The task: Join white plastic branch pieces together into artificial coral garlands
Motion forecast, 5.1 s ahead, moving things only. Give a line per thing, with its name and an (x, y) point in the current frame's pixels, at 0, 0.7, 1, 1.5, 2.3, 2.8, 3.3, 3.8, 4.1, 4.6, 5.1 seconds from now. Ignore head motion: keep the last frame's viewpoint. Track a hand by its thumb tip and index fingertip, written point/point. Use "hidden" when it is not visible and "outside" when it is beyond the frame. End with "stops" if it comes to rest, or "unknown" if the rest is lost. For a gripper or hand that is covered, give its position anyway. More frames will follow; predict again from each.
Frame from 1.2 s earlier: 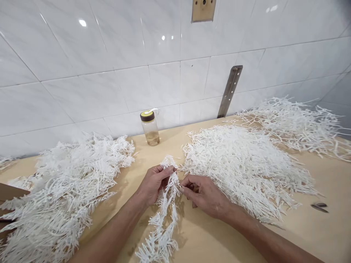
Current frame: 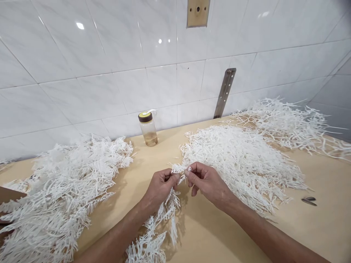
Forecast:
white plastic coral branch garland: (162, 213) (161, 217) (161, 217) (159, 218) (159, 220) (159, 218) (162, 217) (162, 217) (162, 213) (160, 217) (159, 219)
left hand: (184, 173)/(178, 185) (181, 174)/(169, 186) (180, 173)/(175, 182) (182, 177)/(172, 186) (183, 177)/(173, 188) (182, 179)/(176, 186) (187, 192)/(183, 180) (183, 187)/(185, 177) (181, 179)/(177, 184) (182, 179)/(176, 190) (183, 182)/(175, 190)
right hand: (185, 172)/(189, 179) (188, 176)/(183, 175) (188, 174)/(186, 173) (188, 176)/(183, 178) (187, 181)/(185, 182) (188, 177)/(190, 182) (193, 179)/(193, 182) (189, 178)/(190, 180) (187, 179)/(185, 180) (188, 178)/(183, 180) (191, 175)/(189, 178)

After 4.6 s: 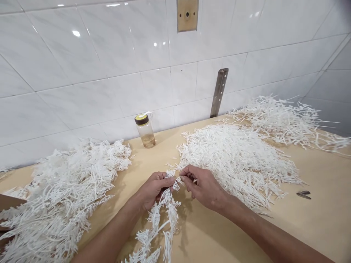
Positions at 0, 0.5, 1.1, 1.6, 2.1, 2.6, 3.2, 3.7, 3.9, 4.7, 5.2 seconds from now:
white plastic coral branch garland: (157, 217) (157, 219) (160, 217) (160, 216) (158, 215) (159, 218) (160, 218) (165, 212) (165, 211) (163, 218) (164, 211)
right hand: (184, 177)/(180, 179) (188, 175)/(186, 178) (186, 175)/(182, 177) (184, 177)/(180, 178) (183, 178)/(180, 179) (180, 178)/(178, 179) (180, 177)/(179, 180) (183, 173)/(181, 177) (184, 176)/(179, 175) (186, 177)/(186, 181) (198, 163)/(198, 166)

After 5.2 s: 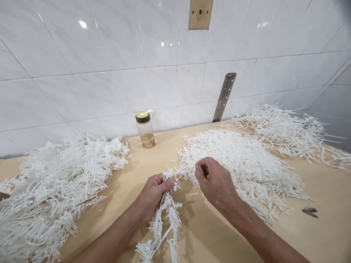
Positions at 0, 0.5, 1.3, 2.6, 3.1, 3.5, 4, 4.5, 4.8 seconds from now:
white plastic coral branch garland: (160, 220) (159, 217) (161, 204) hidden (166, 202) (158, 219) (156, 225) stops
right hand: (200, 168)/(200, 172) (184, 178)/(179, 176) (178, 180)/(174, 184) (187, 171)/(182, 171) (173, 180)/(173, 183) (179, 185)/(174, 186) (179, 187)/(177, 192) (179, 185)/(177, 189) (180, 185)/(177, 187)

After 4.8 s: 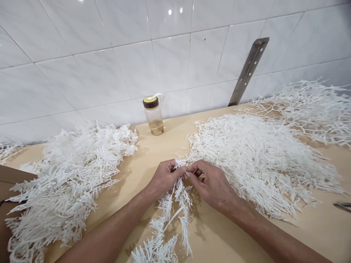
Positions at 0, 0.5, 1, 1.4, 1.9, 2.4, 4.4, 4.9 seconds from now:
left hand: (191, 167)/(183, 175) (189, 164)/(181, 175) (190, 169)/(181, 177) (184, 164)/(179, 174) unknown
right hand: (191, 173)/(188, 175) (189, 170)/(187, 173) (190, 177)/(191, 182) (189, 180)/(191, 187) (194, 168)/(190, 165) (187, 173)/(183, 173) (187, 177)/(189, 183) (202, 164)/(202, 166)

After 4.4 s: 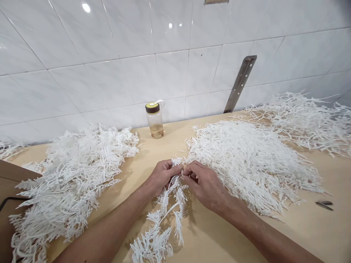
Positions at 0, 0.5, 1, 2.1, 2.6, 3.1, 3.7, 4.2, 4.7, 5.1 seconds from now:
white plastic coral branch garland: (164, 207) (162, 205) (164, 208) (170, 204) (170, 212) (168, 213) stops
right hand: (186, 176)/(187, 181) (199, 164)/(199, 166) (196, 172)/(188, 169) (188, 173)/(188, 178) (195, 168)/(191, 168) (196, 172)/(195, 179) (200, 164)/(197, 162) (194, 175)/(192, 181) (193, 176)/(196, 183) (195, 176)/(196, 181)

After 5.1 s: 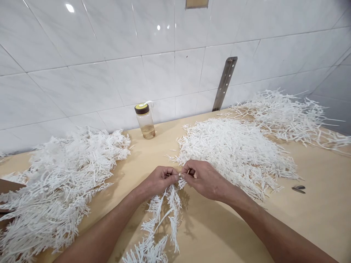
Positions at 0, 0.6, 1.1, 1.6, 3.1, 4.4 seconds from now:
left hand: (184, 178)/(178, 184) (184, 179)/(175, 185) (183, 174)/(176, 182) (182, 172)/(177, 181) (180, 170)/(174, 179) (177, 169)/(172, 178)
right hand: (185, 174)/(186, 178) (186, 175)/(186, 180) (187, 165)/(186, 163) (184, 174)/(183, 180) (183, 168)/(181, 169) (181, 175)/(180, 180)

